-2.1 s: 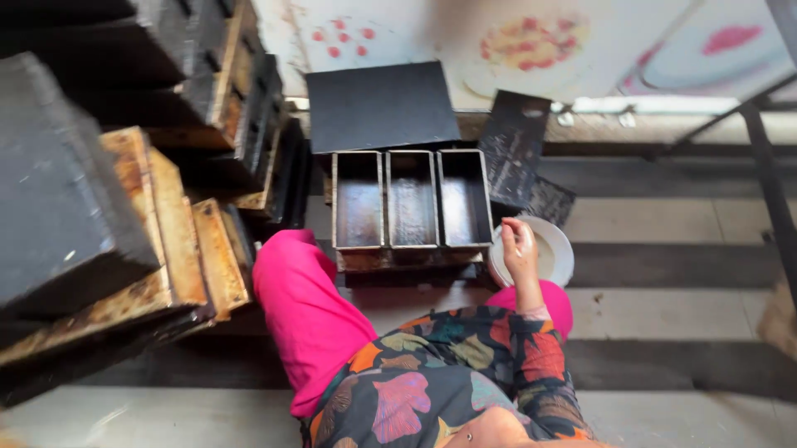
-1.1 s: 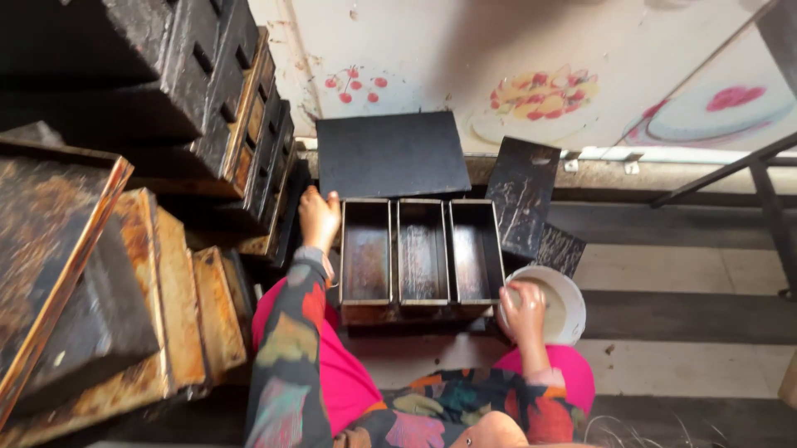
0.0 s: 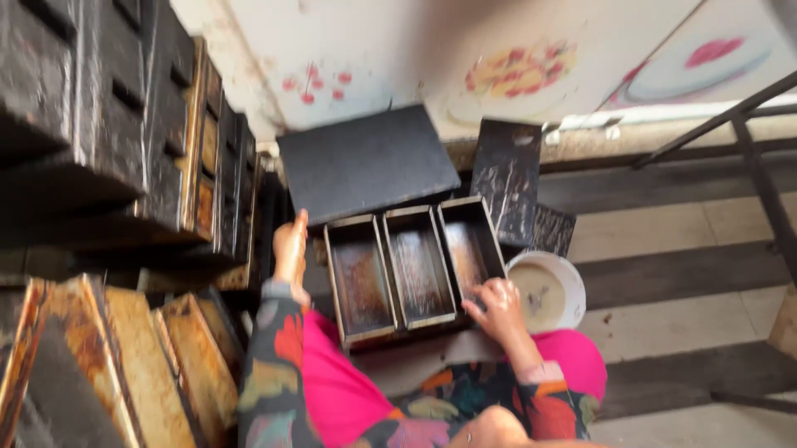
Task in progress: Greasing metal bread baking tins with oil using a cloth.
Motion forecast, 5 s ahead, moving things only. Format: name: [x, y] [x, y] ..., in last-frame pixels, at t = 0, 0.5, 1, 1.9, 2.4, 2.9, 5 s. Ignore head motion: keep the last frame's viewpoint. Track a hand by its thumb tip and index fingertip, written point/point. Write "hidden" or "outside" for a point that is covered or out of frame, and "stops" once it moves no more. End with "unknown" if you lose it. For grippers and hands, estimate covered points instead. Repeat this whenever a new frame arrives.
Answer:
black metal tin lid: [367, 163] [362, 162] [369, 156] [370, 156] [371, 154] [434, 84] hidden
black triple bread tin: hidden hidden [406, 208] [402, 203] [409, 202] [380, 173] [387, 188]
left hand: [305, 214]/[305, 233] [305, 216]/[309, 236] [315, 219]/[317, 239] [336, 232]/[316, 207] [315, 207]/[313, 202] [318, 218]/[310, 207] unknown
right hand: [465, 304]/[473, 291] [388, 243]/[387, 229] [332, 219]/[332, 210] [322, 212]/[328, 203] [325, 210]/[332, 204] [491, 69]/[493, 62] [545, 308]/[543, 294]

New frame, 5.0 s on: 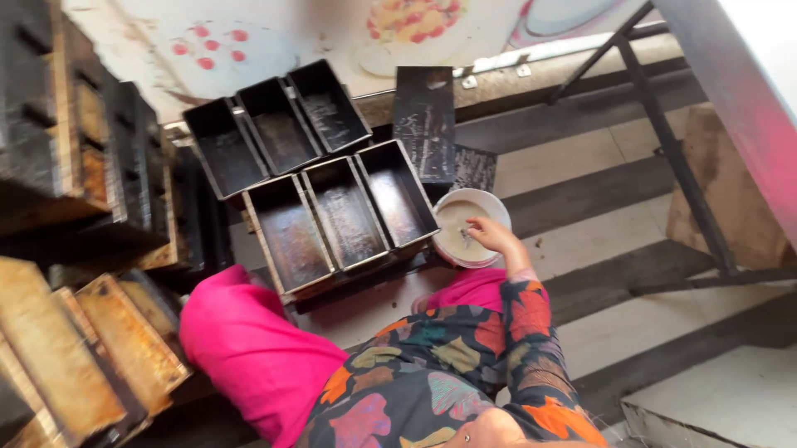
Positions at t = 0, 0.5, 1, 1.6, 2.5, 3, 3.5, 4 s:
triple bread tin with pale rims and rusty base: [344, 214] [344, 214] [344, 214] [353, 227] [361, 235] stops
small oily cloth: [466, 231] [475, 223] [458, 239] [458, 259] [477, 236] [485, 219] [388, 184] [406, 190]
right hand: [467, 232]/[465, 221] [456, 248]/[462, 234] [452, 243]/[454, 241] [457, 265]/[455, 264] [473, 237]/[471, 229] [487, 223]/[492, 206] [388, 185]/[393, 182] [408, 180]/[411, 178]

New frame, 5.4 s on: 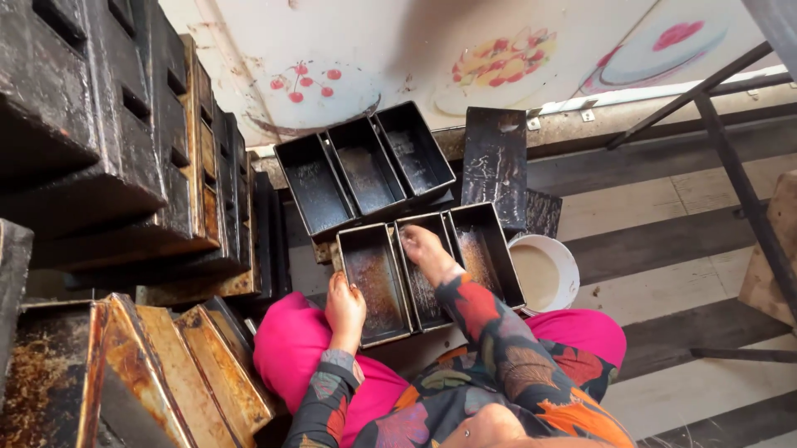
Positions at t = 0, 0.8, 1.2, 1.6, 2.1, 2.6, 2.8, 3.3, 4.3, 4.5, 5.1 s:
small oily cloth: [406, 235] [416, 225] [354, 238] [357, 247] [370, 241] [411, 233] [399, 234] hidden hidden hidden hidden
right hand: [407, 226]/[406, 227] [419, 232]/[423, 212] [357, 241]/[357, 234] [357, 237]/[361, 238] [376, 231]/[377, 233] [418, 233]/[422, 218] [396, 230]/[401, 222] [403, 316]/[411, 309] [426, 317]/[427, 315] [440, 319]/[435, 319] [453, 284]/[455, 281]

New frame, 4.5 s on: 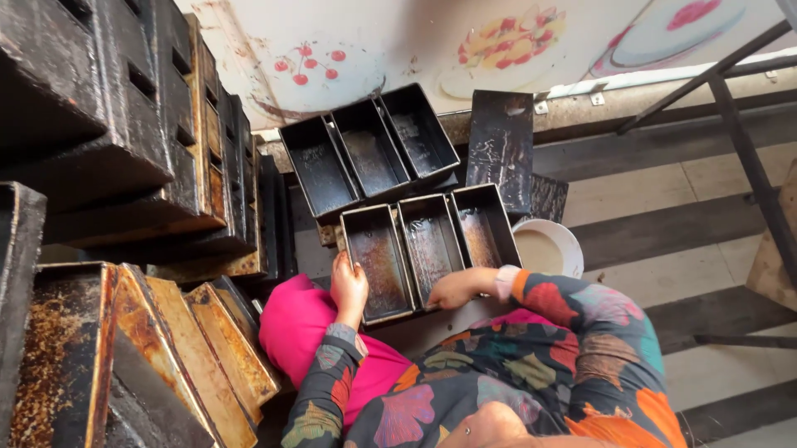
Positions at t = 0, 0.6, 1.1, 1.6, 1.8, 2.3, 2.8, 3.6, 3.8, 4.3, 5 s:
small oily cloth: hidden hidden hidden hidden hidden [465, 228] [442, 201] hidden hidden hidden hidden
right hand: [440, 307]/[435, 307] [453, 272]/[456, 270] [457, 283]/[459, 283] [438, 238]/[441, 235] [452, 283]/[451, 281] [457, 231]/[456, 235] [430, 208]/[440, 209] [470, 288]/[468, 286] [476, 285]/[474, 282] [475, 274]/[477, 275] [487, 242]/[490, 238]

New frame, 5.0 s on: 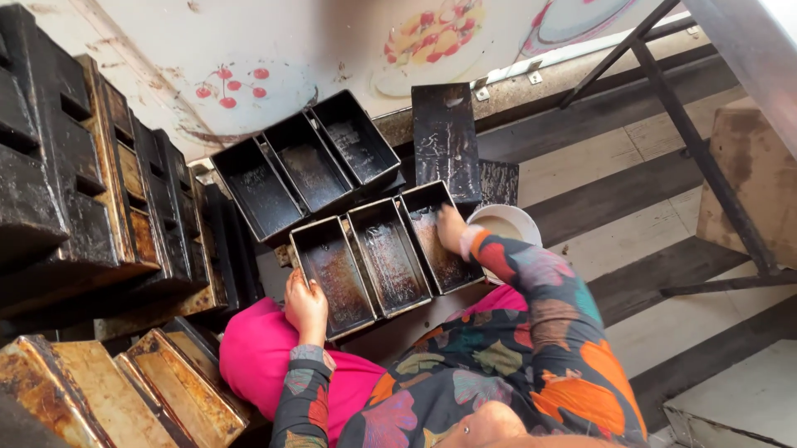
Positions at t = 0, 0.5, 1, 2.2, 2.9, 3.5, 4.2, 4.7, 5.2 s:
triple bread tin with pale rims and rusty base: [387, 256] [388, 258] [386, 255] [390, 259] [393, 255] [393, 256] [394, 252] [399, 249] [404, 251]
small oily cloth: hidden hidden hidden hidden [379, 238] hidden hidden [387, 263] hidden
left hand: [312, 282]/[302, 270] [312, 282]/[301, 269] [310, 279]/[301, 265] [314, 281]/[306, 270] [316, 274]/[307, 263] [317, 276]/[308, 264] [319, 276]/[310, 264] [326, 273]/[312, 264] [332, 275]/[316, 266]
right hand: [449, 238]/[452, 233] [441, 216]/[446, 215] [470, 265]/[470, 263] [435, 242]/[435, 240] [377, 239]/[375, 234] [400, 278]/[403, 278] [413, 289]/[414, 288] [373, 262]/[377, 260] [360, 253]/[363, 248]

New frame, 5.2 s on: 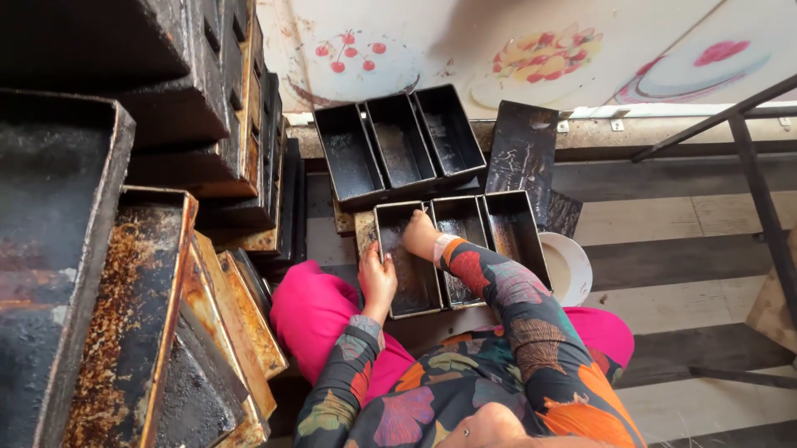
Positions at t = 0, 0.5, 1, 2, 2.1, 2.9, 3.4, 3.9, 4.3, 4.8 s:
small oily cloth: hidden hidden hidden [410, 306] [440, 291] [394, 244] [391, 234] hidden hidden hidden
right hand: [413, 241]/[417, 238] [431, 247]/[427, 243] [420, 310]/[420, 308] [410, 287]/[404, 293] [416, 256]/[408, 265] [393, 243]/[383, 235] [388, 240]/[391, 236] [410, 293]/[407, 285] [387, 248]/[381, 235] [422, 317]/[426, 314]

